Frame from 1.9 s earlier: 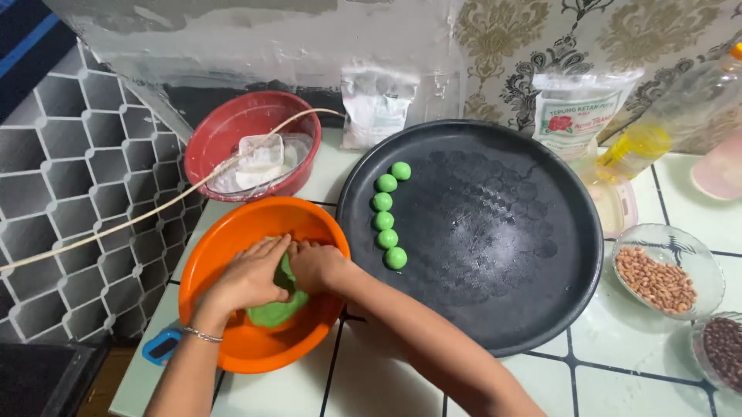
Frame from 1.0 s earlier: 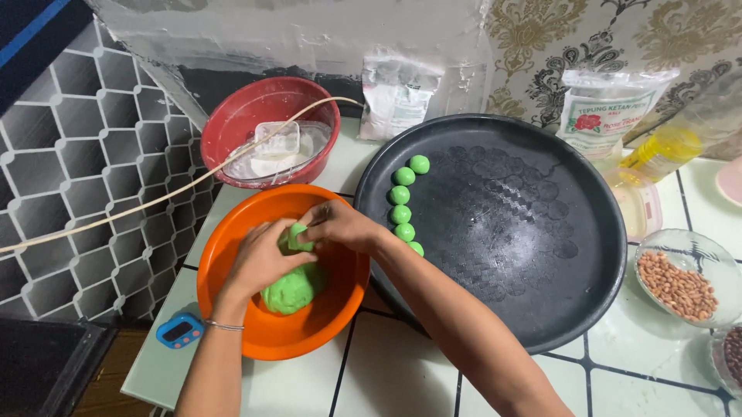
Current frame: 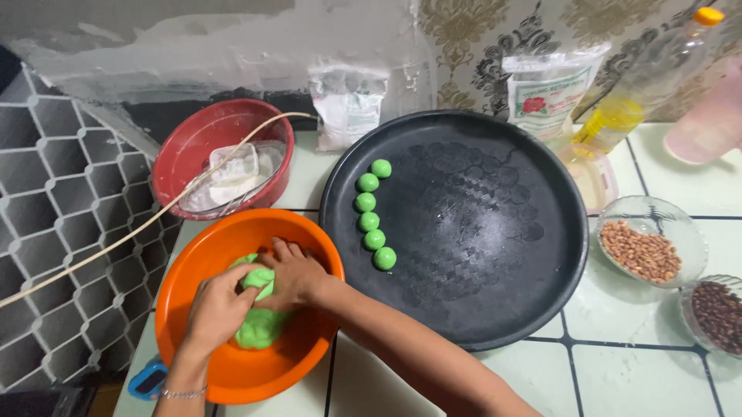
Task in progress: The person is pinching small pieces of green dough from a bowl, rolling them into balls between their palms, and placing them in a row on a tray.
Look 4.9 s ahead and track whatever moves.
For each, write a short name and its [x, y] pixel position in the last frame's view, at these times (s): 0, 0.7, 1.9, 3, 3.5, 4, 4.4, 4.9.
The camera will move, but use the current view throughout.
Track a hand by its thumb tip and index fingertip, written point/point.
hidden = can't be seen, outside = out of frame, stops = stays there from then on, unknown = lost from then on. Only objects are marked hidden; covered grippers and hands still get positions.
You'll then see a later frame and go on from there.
small piece of green dough: [259, 281] [250, 285] [285, 220] hidden [254, 262] [238, 257] [387, 215] [497, 175]
left hand: [256, 291]/[262, 273] [246, 295]/[253, 273] [283, 244]/[259, 225] [265, 270]/[271, 263] [261, 260]/[267, 257] [258, 250]/[265, 245] [384, 213]/[386, 194] [451, 182]/[472, 180]
right hand: [253, 305]/[259, 255] [249, 291]/[241, 257] [269, 230]/[262, 214] [293, 226]/[283, 210] [253, 278]/[257, 261] [255, 266]/[244, 240] [388, 249]/[390, 168] [498, 179]/[489, 151]

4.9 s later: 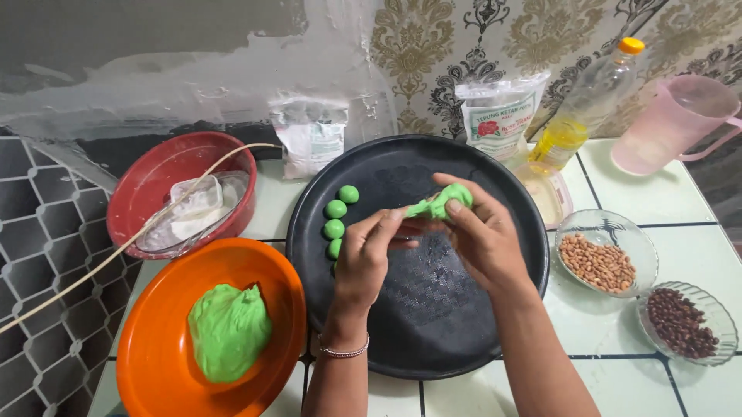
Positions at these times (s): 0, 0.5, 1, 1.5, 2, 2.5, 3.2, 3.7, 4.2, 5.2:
small piece of green dough: [446, 202] [474, 197] [453, 214] [429, 234] [439, 243] [378, 245] [368, 232] [371, 232] [414, 237] [432, 249]
left hand: [402, 211]/[424, 207] [446, 244]/[444, 201] [382, 200]/[434, 188] [362, 206]/[438, 184] [457, 246]/[463, 238] [378, 229]/[399, 189] [362, 217]/[406, 179] [364, 216]/[402, 175] [381, 203]/[421, 187] [360, 204]/[431, 202]
right hand: [448, 204]/[439, 178] [462, 202]/[461, 182] [417, 230]/[409, 204] [436, 221]/[438, 169] [439, 262]/[454, 179] [577, 216]/[549, 201] [453, 268]/[409, 239] [436, 279]/[387, 239] [420, 253]/[407, 217] [412, 244]/[421, 177]

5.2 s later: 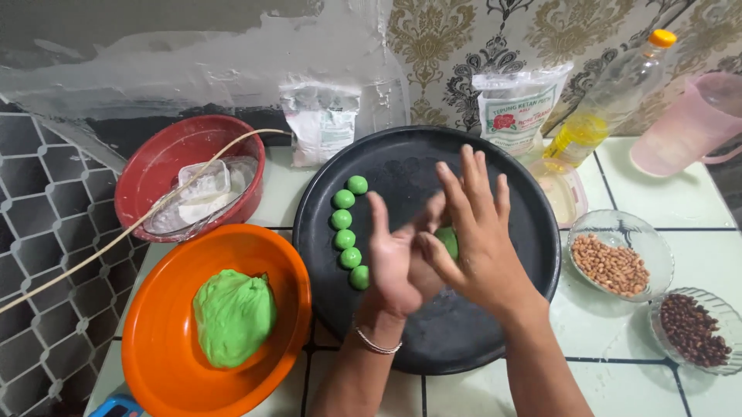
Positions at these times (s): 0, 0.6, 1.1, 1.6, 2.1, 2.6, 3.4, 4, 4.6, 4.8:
small piece of green dough: [445, 243] [469, 236] [489, 227] [484, 224] [487, 234] [413, 224] [405, 217] [443, 242] [416, 231] hidden
left hand: [372, 195]/[447, 195] [408, 197]/[493, 191] [410, 199]/[500, 204] [375, 194]/[483, 192] [398, 209]/[500, 206] [401, 204]/[426, 183] [421, 202]/[421, 196] [479, 233]/[478, 229] [414, 215]/[429, 180] [425, 227]/[453, 210]
right hand: [425, 237]/[439, 169] [494, 197]/[486, 161] [500, 179]/[519, 145] [479, 199]/[466, 162] [507, 174]/[489, 189] [448, 206]/[441, 192] [451, 214]/[430, 187] [447, 207]/[458, 158] [442, 216]/[436, 181] [433, 220]/[413, 189]

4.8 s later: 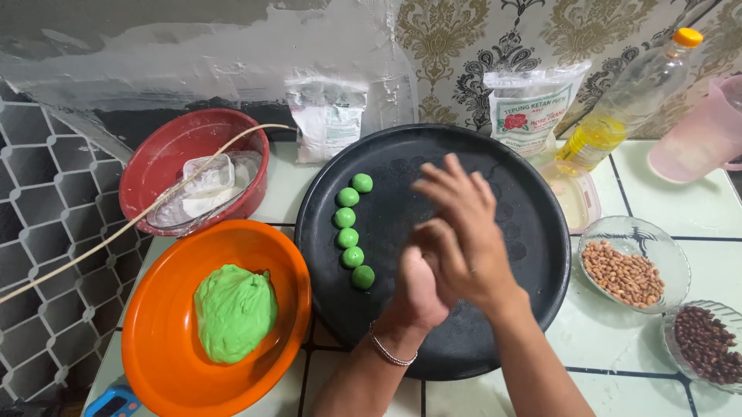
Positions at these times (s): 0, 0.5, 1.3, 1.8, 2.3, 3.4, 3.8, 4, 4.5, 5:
small piece of green dough: hidden hidden hidden hidden [443, 253] [435, 263] [452, 249] [460, 241] [445, 252] [464, 244]
left hand: [429, 228]/[459, 212] [433, 206]/[458, 191] [430, 218]/[455, 193] [403, 204]/[472, 190] [378, 192]/[469, 174] [432, 246]/[433, 206] [402, 197]/[464, 178] [390, 211]/[473, 182] [345, 197]/[418, 156] [464, 238]/[481, 224]
right hand: [436, 222]/[416, 189] [421, 229]/[403, 192] [384, 284]/[366, 239] [402, 264]/[386, 222] [443, 219]/[436, 170] [392, 260]/[391, 203] [380, 293]/[364, 241] [464, 208]/[456, 160] [428, 257]/[408, 203] [500, 186]/[529, 139]

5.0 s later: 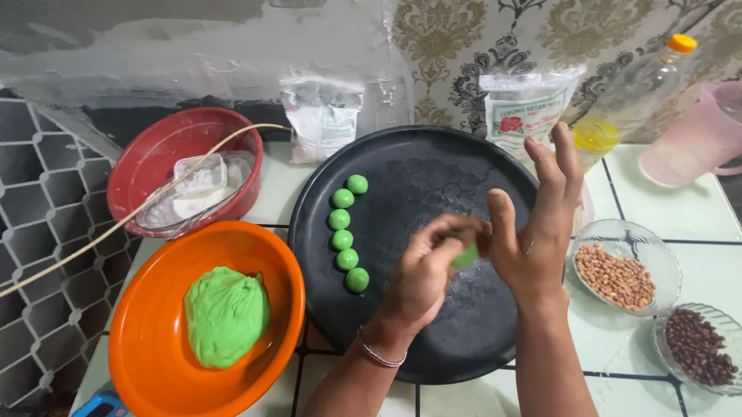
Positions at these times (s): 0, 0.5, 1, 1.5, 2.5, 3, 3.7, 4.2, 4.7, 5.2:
small piece of green dough: [463, 249] [446, 259] [414, 243] hidden hidden [431, 263] hidden hidden hidden [452, 246]
left hand: [463, 243]/[480, 229] [481, 243]/[483, 237] [415, 225]/[415, 192] [449, 233]/[461, 181] [380, 209]/[441, 184] [377, 203]/[452, 182] [372, 204]/[440, 173] [379, 203]/[447, 176] [408, 213]/[448, 184] [375, 204]/[445, 178]
right hand: [501, 191]/[530, 145] [455, 197]/[485, 150] [462, 226]/[460, 169] [430, 236]/[407, 193] [394, 301]/[363, 255] [402, 252]/[392, 206] [410, 300]/[364, 248] [399, 298]/[360, 257] [406, 272]/[378, 236] [426, 237]/[418, 191]

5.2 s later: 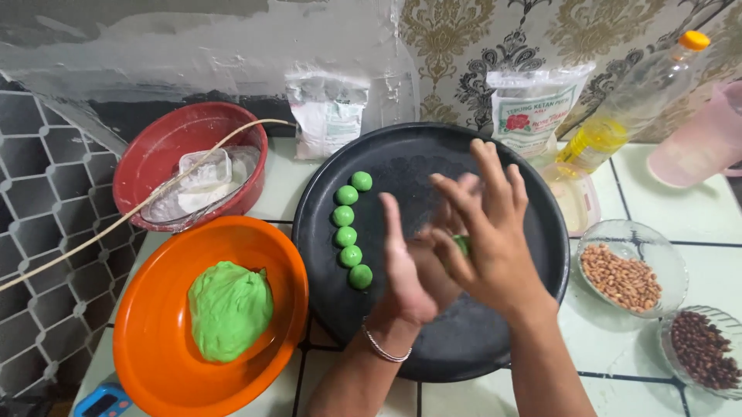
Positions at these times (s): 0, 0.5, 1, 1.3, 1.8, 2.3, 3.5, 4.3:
small piece of green dough: [460, 246] [447, 243] [451, 255] [455, 260] [430, 253] hidden hidden [448, 244]
left hand: [383, 202]/[453, 177] [351, 191]/[424, 159] [367, 198]/[426, 164] [386, 200]/[446, 193] [342, 194]/[411, 154] [376, 197]/[450, 168] [359, 197]/[453, 167] [374, 188]/[468, 174]
right hand: [434, 236]/[427, 190] [450, 245]/[429, 192] [458, 273]/[414, 233] [445, 233]/[444, 183] [418, 266]/[404, 214] [428, 298]/[395, 250] [418, 256]/[409, 214] [445, 226]/[434, 180]

